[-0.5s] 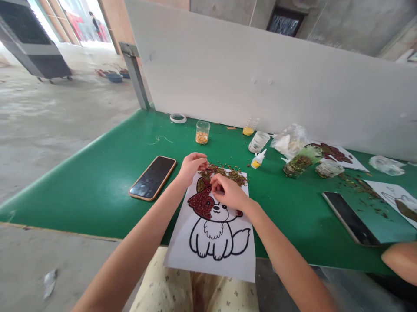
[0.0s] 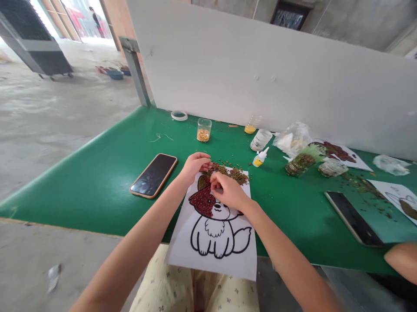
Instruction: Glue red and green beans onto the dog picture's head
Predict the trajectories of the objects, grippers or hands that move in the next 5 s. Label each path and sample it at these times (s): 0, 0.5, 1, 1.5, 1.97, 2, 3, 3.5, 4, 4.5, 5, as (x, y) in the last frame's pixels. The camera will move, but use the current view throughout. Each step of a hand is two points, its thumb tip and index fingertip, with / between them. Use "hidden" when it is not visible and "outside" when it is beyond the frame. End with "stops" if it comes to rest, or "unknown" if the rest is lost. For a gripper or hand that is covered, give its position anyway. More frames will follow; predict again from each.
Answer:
small red bean: hidden hidden hidden (221, 169) (223, 170) (223, 170) (210, 192) (209, 193) (210, 188) (209, 186) hidden
left hand: (210, 160)/(210, 158) (211, 161)/(210, 158) (212, 161)/(211, 159) (223, 169)/(225, 163) (224, 169)/(228, 163) (224, 169)/(228, 163) (216, 158)/(211, 153) (217, 160)/(213, 155) (215, 160)/(212, 155) (213, 158)/(210, 153) (216, 163)/(215, 155)
right hand: (216, 190)/(211, 185) (215, 189)/(211, 183) (214, 188)/(211, 185) (224, 171)/(220, 170) (225, 171)/(221, 172) (225, 171)/(221, 172) (216, 192)/(211, 196) (215, 193)/(211, 197) (215, 188)/(210, 190) (215, 187)/(209, 189) (220, 176)/(219, 176)

